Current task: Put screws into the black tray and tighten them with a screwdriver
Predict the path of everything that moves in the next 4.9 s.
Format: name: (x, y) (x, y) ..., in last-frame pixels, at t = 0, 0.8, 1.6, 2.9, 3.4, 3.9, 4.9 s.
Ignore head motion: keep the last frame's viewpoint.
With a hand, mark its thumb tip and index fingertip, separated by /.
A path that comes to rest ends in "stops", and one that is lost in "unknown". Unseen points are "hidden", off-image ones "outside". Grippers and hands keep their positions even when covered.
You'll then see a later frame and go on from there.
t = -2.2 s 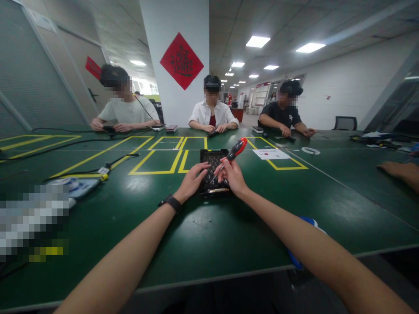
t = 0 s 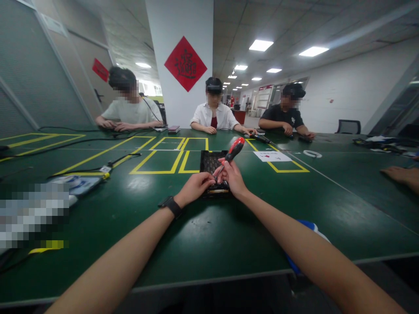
red and black screwdriver: (231, 154) (232, 155) (232, 155) (231, 155) (232, 156) (237, 157) (240, 158)
left hand: (215, 181)/(215, 183) (216, 183)/(214, 183) (216, 183)/(213, 182) (217, 183)/(214, 183) (214, 179)/(214, 185) (208, 173)/(212, 173) (211, 179)/(213, 174)
right hand: (226, 162)/(221, 161) (226, 162)/(222, 161) (226, 163)/(222, 161) (226, 162)/(222, 162) (226, 163)/(221, 162) (231, 160)/(229, 162) (235, 159)/(231, 160)

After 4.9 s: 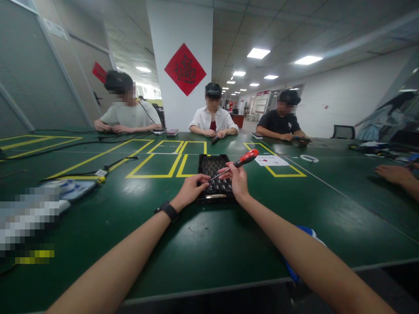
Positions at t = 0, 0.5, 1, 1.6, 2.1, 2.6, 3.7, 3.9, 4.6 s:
left hand: (209, 184)/(211, 179) (207, 183)/(210, 183) (207, 183)/(211, 183) (205, 178)/(211, 178) (217, 175)/(220, 186) (217, 178)/(221, 188) (226, 187)/(224, 188) stops
right hand: (233, 164)/(229, 165) (232, 165)/(228, 166) (226, 169)/(223, 167) (225, 166)/(222, 164) (242, 164)/(237, 165) (240, 166)/(236, 167) (236, 167)/(232, 165) stops

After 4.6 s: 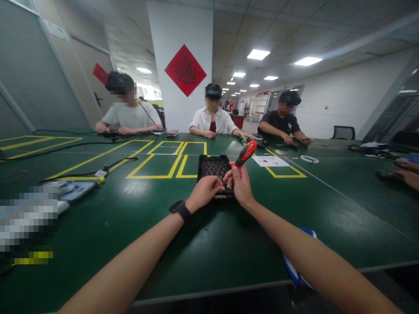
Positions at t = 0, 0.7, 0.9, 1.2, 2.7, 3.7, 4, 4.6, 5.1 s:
red and black screwdriver: (240, 160) (242, 160) (241, 160) (240, 159) (241, 161) (250, 160) (234, 168) (231, 171) (239, 169)
left hand: (224, 188)/(222, 187) (221, 180)/(222, 186) (221, 180)/(223, 185) (226, 188)/(223, 187) (225, 190)/(222, 187) (205, 177)/(202, 172) (197, 180)/(199, 172) (198, 177)/(199, 173) (207, 179)/(208, 177)
right hand: (236, 168)/(231, 164) (237, 169)/(232, 165) (237, 168)/(232, 165) (235, 169)/(232, 165) (238, 169)/(233, 164) (247, 161)/(243, 162) (231, 171)/(230, 167) (228, 173)/(227, 169) (237, 168)/(234, 171)

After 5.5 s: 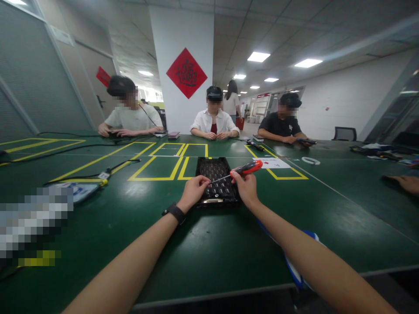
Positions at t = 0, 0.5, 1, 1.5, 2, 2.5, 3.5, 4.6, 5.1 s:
red and black screwdriver: (241, 171) (231, 181) (231, 180) (244, 171) (245, 166) (246, 166) (247, 167) (240, 160) (240, 160)
left hand: (209, 182)/(210, 182) (209, 183)/(210, 183) (209, 182)/(210, 184) (209, 179)/(212, 180) (219, 184)/(222, 193) (219, 184)/(221, 195) (219, 185)/(221, 197) (227, 192)/(226, 192) (228, 193)/(225, 192)
right hand: (235, 172)/(233, 173) (224, 186)/(222, 180) (221, 186)/(217, 178) (235, 173)/(229, 173) (240, 171)/(233, 175) (241, 171)/(234, 175) (243, 169)/(236, 174) (237, 171)/(230, 168) (237, 171)/(231, 168)

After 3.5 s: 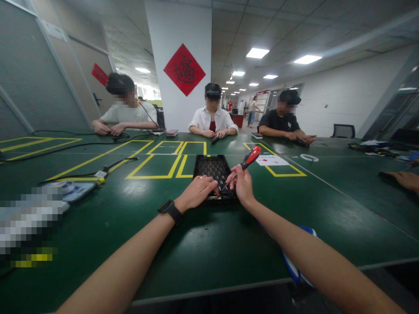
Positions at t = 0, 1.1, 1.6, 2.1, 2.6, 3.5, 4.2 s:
red and black screwdriver: (245, 164) (238, 157) (237, 157) (239, 158) (239, 158) (235, 157) (236, 158)
left hand: (217, 182)/(219, 194) (225, 189)/(224, 190) stops
right hand: (241, 166)/(234, 171) (234, 168)/(227, 165) (234, 168)/(228, 165) (234, 170)/(229, 166) stops

